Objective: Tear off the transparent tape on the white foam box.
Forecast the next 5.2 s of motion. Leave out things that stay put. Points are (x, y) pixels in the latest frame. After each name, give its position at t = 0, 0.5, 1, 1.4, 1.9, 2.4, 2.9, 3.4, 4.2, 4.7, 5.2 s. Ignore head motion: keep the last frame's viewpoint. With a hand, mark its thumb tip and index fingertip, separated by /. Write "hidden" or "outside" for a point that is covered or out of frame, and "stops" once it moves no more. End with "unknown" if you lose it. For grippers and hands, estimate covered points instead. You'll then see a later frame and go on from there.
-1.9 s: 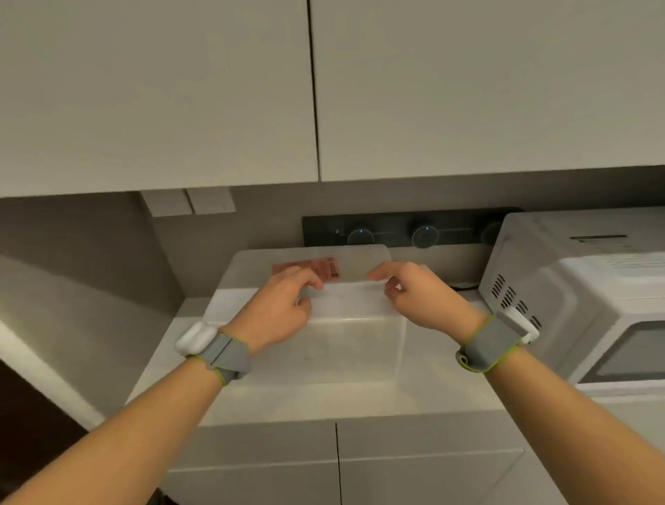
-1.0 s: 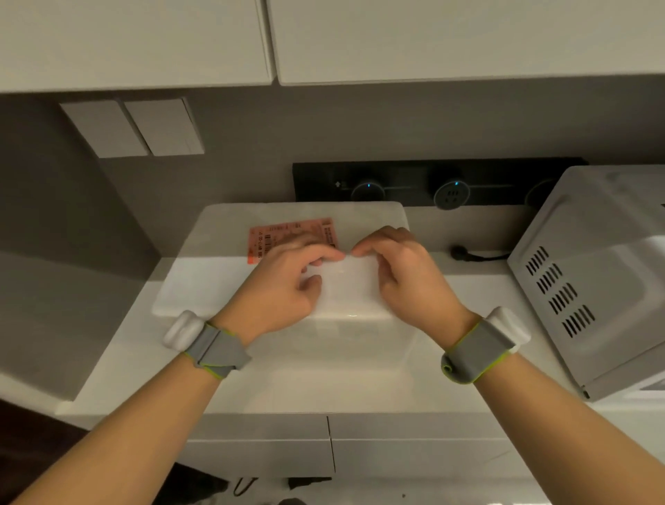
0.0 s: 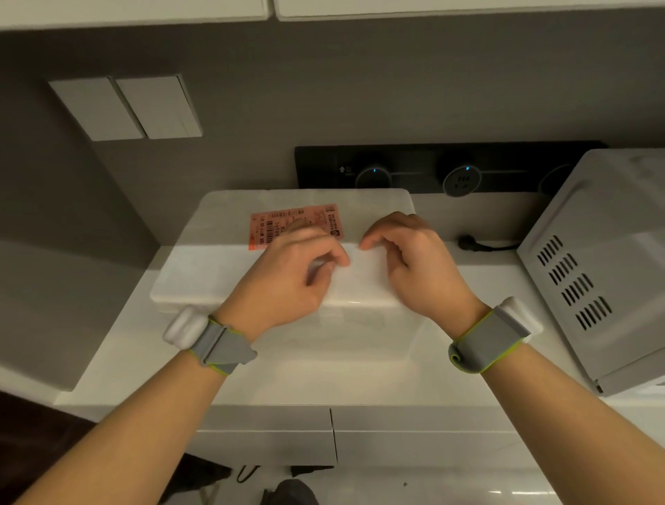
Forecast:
transparent tape strip: (351, 267) (354, 259) (356, 258) (369, 294) (396, 293) (485, 315) (545, 387) (562, 390) (562, 406) (568, 407) (569, 407)
left hand: (327, 261)/(344, 260) (339, 257)/(350, 252) (350, 262)/(359, 248) (363, 301)/(367, 289) (385, 298)/(388, 287) (473, 295)/(473, 284) (523, 352)/(516, 345) (536, 353)/(530, 348) (516, 349)/(521, 341) (535, 415)/(571, 380) (537, 415)/(570, 380)
right hand: (400, 249)/(367, 244) (397, 246)/(366, 241) (397, 243)/(366, 240) (399, 242)/(367, 239) (398, 252)/(366, 244) (505, 337)/(477, 336) (577, 415)/(567, 427) (595, 411)/(583, 424) (591, 412)/(577, 428) (592, 411)/(578, 425) (593, 409)/(578, 423)

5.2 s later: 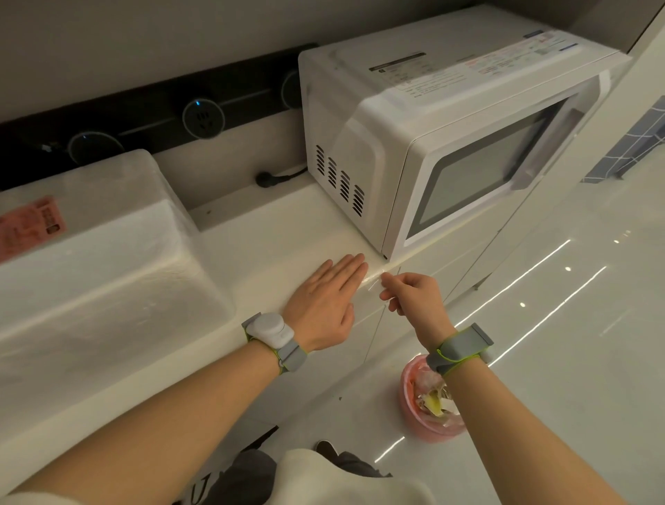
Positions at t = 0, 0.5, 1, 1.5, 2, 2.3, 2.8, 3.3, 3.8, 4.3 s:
left hand: (349, 301)/(362, 261) (356, 301)/(369, 263) (363, 310)/(376, 264) (340, 272)/(350, 242) outside/(21, 216) outside outside outside outside outside
right hand: (385, 274)/(381, 289) (387, 275)/(384, 292) (386, 277)/(383, 294) (367, 266)/(377, 268) (124, 199)/(103, 198) (52, 217)/(19, 214) (86, 224)/(52, 234) (84, 222)/(49, 234) stops

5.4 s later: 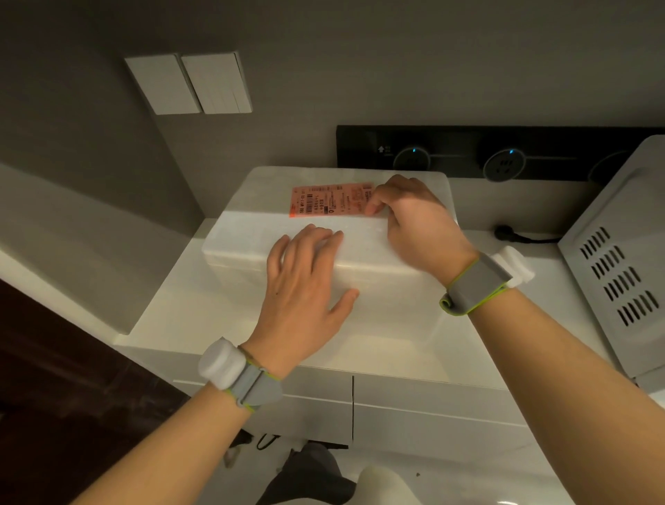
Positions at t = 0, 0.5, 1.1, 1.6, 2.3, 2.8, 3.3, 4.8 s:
left hand: (353, 289)/(335, 236) (312, 282)/(338, 232) (292, 265)/(332, 231) (294, 266)/(332, 229) (297, 268)/(333, 229) stops
right hand: (398, 211)/(372, 209) (392, 213)/(372, 201) (344, 309)/(346, 289) (343, 314)/(350, 292) (341, 313)/(347, 292) (343, 308)/(349, 291) (346, 298)/(350, 291) (344, 294)/(349, 289)

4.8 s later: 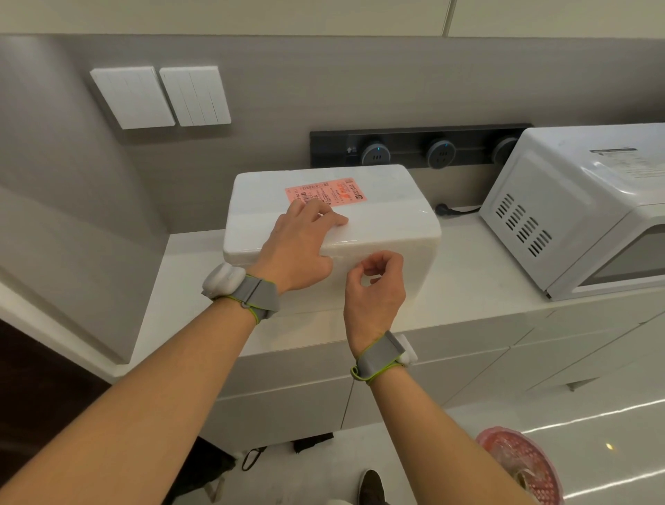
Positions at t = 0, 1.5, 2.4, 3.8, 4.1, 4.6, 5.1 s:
right hand: (360, 267)/(367, 261) (361, 271)/(364, 266) (359, 271)/(365, 264) (362, 284)/(365, 272) (361, 283)/(366, 276) (360, 277)/(368, 272) (358, 279)/(363, 276)

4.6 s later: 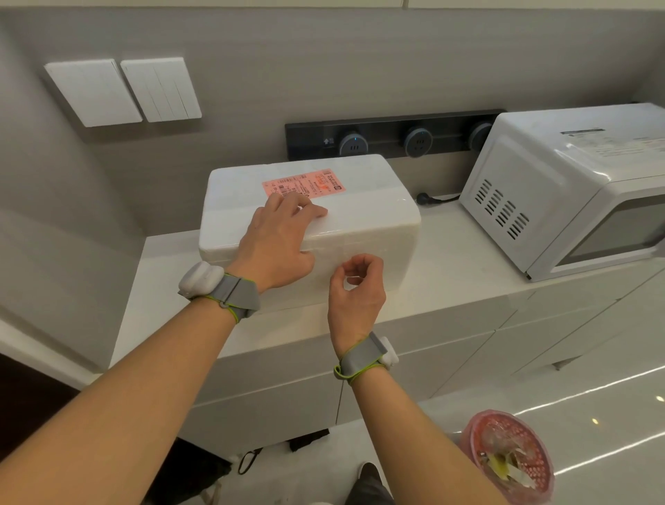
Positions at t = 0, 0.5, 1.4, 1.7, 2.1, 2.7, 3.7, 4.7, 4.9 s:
transparent tape strip: hidden hidden (341, 262) (338, 265) (343, 260) (345, 219) (465, 241) (489, 292) (489, 292)
left hand: (303, 251)/(321, 209) (303, 251)/(320, 209) (303, 251)/(320, 209) (303, 251)/(320, 209) (303, 250)/(321, 208) (300, 244)/(321, 206) (463, 211)/(477, 211) (482, 269)/(482, 266) (482, 268)/(483, 264)
right hand: (342, 268)/(350, 262) (341, 270)/(345, 266) (339, 268)/(350, 263) (340, 275)/(351, 260) (341, 288)/(343, 260) (351, 238)/(338, 219) (481, 252)/(476, 252) (501, 304)/(501, 317) (505, 303)/(502, 315)

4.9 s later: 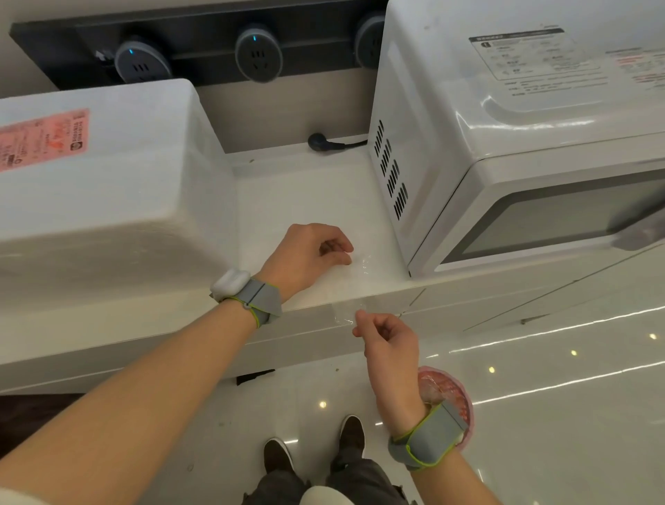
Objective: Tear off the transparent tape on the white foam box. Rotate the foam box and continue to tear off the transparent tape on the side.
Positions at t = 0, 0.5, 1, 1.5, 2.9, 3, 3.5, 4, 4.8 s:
white foam box with orange label: (104, 198) (104, 198) (104, 198) (104, 198) (104, 198) (99, 201) (146, 205) (91, 212) (51, 225)
left hand: (346, 259)/(349, 253) (346, 258)/(348, 252) (316, 251)/(330, 241) (336, 328)/(346, 279) outside outside outside outside outside
right hand: (363, 311)/(357, 325) (361, 310)/(355, 324) (360, 310)/(354, 325) (360, 311)/(355, 326) (188, 203)/(216, 187) (139, 178)/(197, 155) (206, 181)/(222, 143) (107, 209)/(90, 170) (36, 302)/(33, 279)

